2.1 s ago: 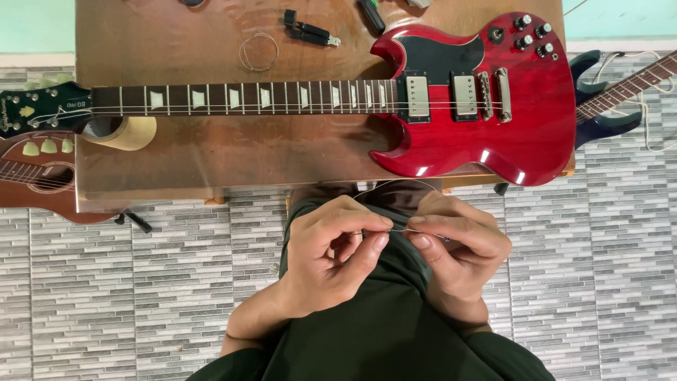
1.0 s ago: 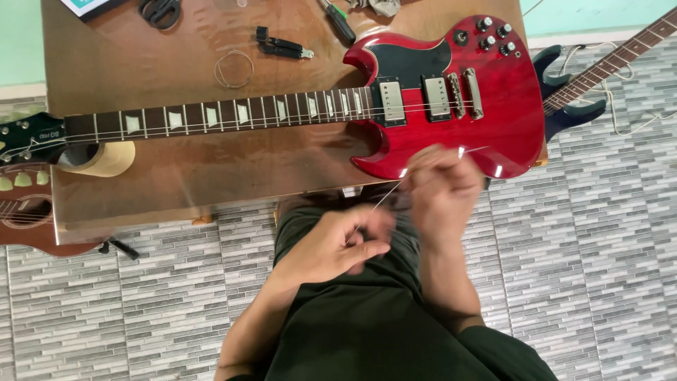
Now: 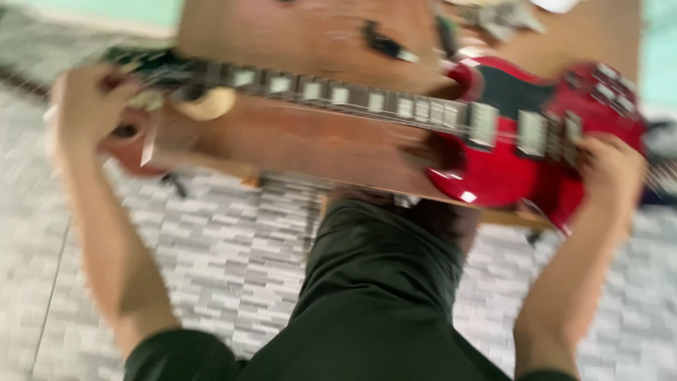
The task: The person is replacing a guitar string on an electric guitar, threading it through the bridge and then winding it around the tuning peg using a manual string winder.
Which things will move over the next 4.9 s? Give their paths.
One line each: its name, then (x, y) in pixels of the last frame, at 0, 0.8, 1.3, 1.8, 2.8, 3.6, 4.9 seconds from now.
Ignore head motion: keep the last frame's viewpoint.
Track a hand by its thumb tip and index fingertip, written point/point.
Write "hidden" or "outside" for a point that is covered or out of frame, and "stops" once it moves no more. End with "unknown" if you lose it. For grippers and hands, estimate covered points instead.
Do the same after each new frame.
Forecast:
thin metal guitar string: (349, 110) (334, 96) (346, 99) (323, 99) (328, 105) stops
left hand: (139, 84)/(135, 81) (135, 47)/(125, 57) unknown
right hand: (577, 138)/(587, 137) (586, 136)/(591, 133) (605, 159)/(604, 160) (572, 142)/(573, 144) (579, 149)/(581, 150) stops

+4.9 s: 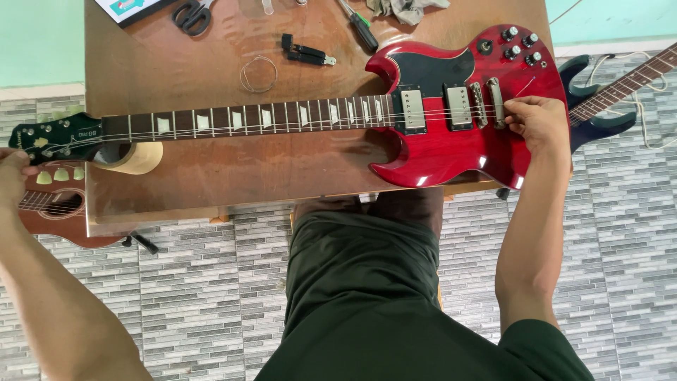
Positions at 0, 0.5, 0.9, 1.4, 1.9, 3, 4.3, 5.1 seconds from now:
thin metal guitar string: (262, 129) (268, 127) (399, 203) (351, 256) (408, 183) (395, 200) (325, 138) (274, 118)
left hand: (23, 143)/(26, 144) (49, 213)/(62, 215) (212, 288)/(213, 293) (267, 243)/(268, 231) (392, 203)/(396, 197) (373, 212)/(379, 210) (313, 154)/(314, 152) (279, 138)/(282, 135)
right hand: (505, 102)/(506, 104) (547, 108)/(553, 108) (484, 165)/(484, 160) (431, 191)/(438, 188) (397, 195)/(404, 194) (438, 190)/(432, 179) (493, 12)/(513, 22) (328, 76)/(334, 59)

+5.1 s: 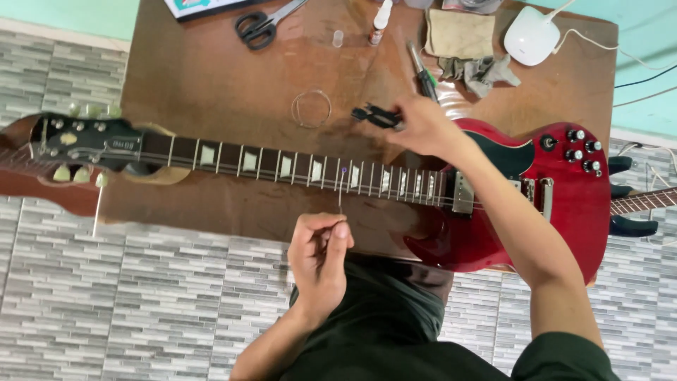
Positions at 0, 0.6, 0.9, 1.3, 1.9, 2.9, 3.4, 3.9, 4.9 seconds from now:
thin metal guitar string: (341, 201) (385, 260) (338, 265) (335, 272) (371, 279) (374, 255) (374, 260) (373, 268) (352, 221)
black string winder with cutter: (381, 117) (421, 300) (407, 302) (418, 305) (430, 304) (385, 287) (382, 285) (384, 286) (365, 236)
left hand: (341, 225)/(344, 221) (379, 287)/(384, 280) (397, 299)/(386, 289) (410, 305)/(398, 295) (412, 306)/(418, 293) (362, 265)/(367, 262) (362, 266)/(368, 264) (366, 272)/(372, 271) (349, 224)/(350, 222)
right hand: (388, 136)/(398, 118) (429, 302)/(420, 262) (423, 313)/(416, 281) (427, 311)/(435, 281) (425, 329)/(414, 300) (375, 291)/(364, 295) (375, 290)/(368, 294) (383, 284)/(378, 281) (361, 238)/(373, 232)

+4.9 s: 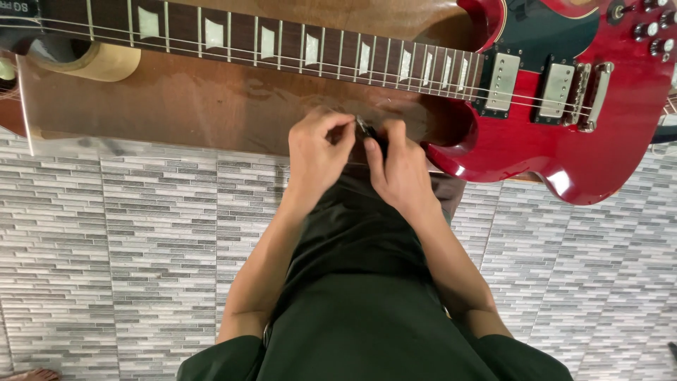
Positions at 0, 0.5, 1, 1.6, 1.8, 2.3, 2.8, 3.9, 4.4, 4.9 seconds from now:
thin metal guitar string: (354, 119) (363, 139) (372, 162) (350, 206) (339, 228) (336, 242) (330, 243) (321, 256) (316, 250) (339, 239)
black string winder with cutter: (372, 135) (362, 112) (402, 165) (433, 191) (457, 228) (468, 262) (504, 291) (521, 293) (527, 308) (531, 333)
left hand: (351, 123)/(353, 120) (343, 106)/(344, 104) (366, 167)/(374, 163) (392, 199)/(396, 195) (425, 251)/(428, 249) (435, 270)/(443, 279) (446, 275)/(457, 280) (476, 309)/(454, 321) (477, 302)/(443, 326) (470, 291)/(446, 316)
right hand: (367, 139)/(381, 132) (349, 116)/(371, 113) (374, 161)/(385, 154) (423, 186)/(404, 174) (447, 234)/(423, 205) (460, 273)/(440, 246) (458, 282)/(463, 273) (461, 311)/(486, 304) (467, 302)/(487, 300) (478, 318)/(489, 311)

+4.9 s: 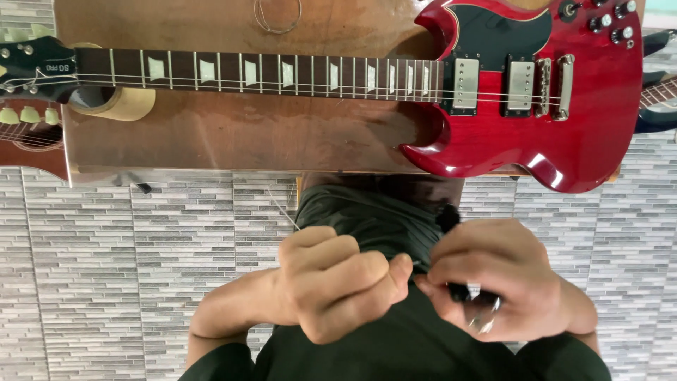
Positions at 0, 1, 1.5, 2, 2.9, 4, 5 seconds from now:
thin metal guitar string: (287, 216) (287, 239) (336, 213) (335, 209) (309, 222) (318, 218) (320, 236)
black string winder with cutter: (469, 291) (457, 252) (514, 253) (486, 306) (467, 294) (487, 309) (497, 301)
left hand: (402, 253)/(383, 277) (420, 275)/(387, 307) (418, 294)/(405, 291) (421, 292)/(405, 287) (410, 255)/(402, 275) (415, 264)/(419, 269) (436, 274)/(398, 312)
right hand: (422, 283)/(433, 276) (430, 277)/(436, 278) (493, 225)/(484, 233) (429, 283)/(436, 277) (436, 278)/(447, 267) (450, 280)/(457, 284) (451, 275)/(464, 281)

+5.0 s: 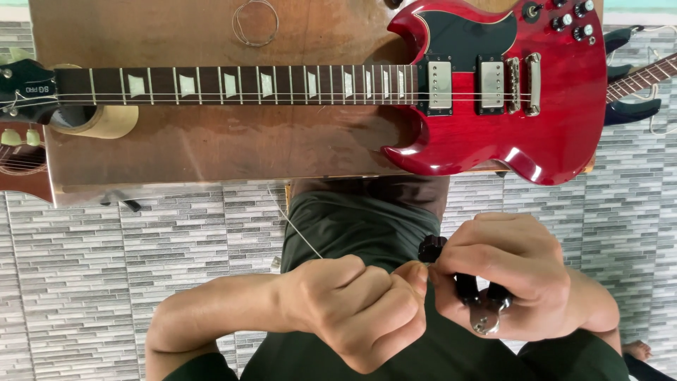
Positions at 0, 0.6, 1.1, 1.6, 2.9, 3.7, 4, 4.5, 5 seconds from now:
thin metal guitar string: (304, 238) (312, 224) (338, 209) (316, 215) (341, 210) (326, 217) (321, 215) (286, 232) (303, 220)
black string winder with cutter: (476, 290) (493, 275) (488, 281) (475, 300) (495, 300) (484, 313) (515, 282) (425, 271) (437, 254)
left hand: (416, 267)/(383, 307) (416, 270)/(388, 310) (430, 295)/(421, 294) (425, 285)/(404, 293) (423, 290)/(412, 288) (421, 269)/(409, 279) (403, 270)/(397, 273) (357, 264)/(357, 266) (380, 259)/(382, 259)
right hand: (432, 268)/(445, 272) (443, 293)/(437, 279) (437, 288)/(445, 289) (431, 305)/(452, 288) (430, 289)/(439, 286) (436, 274)/(444, 281) (468, 259)/(481, 257) (391, 275)/(385, 256) (399, 265)/(396, 258)

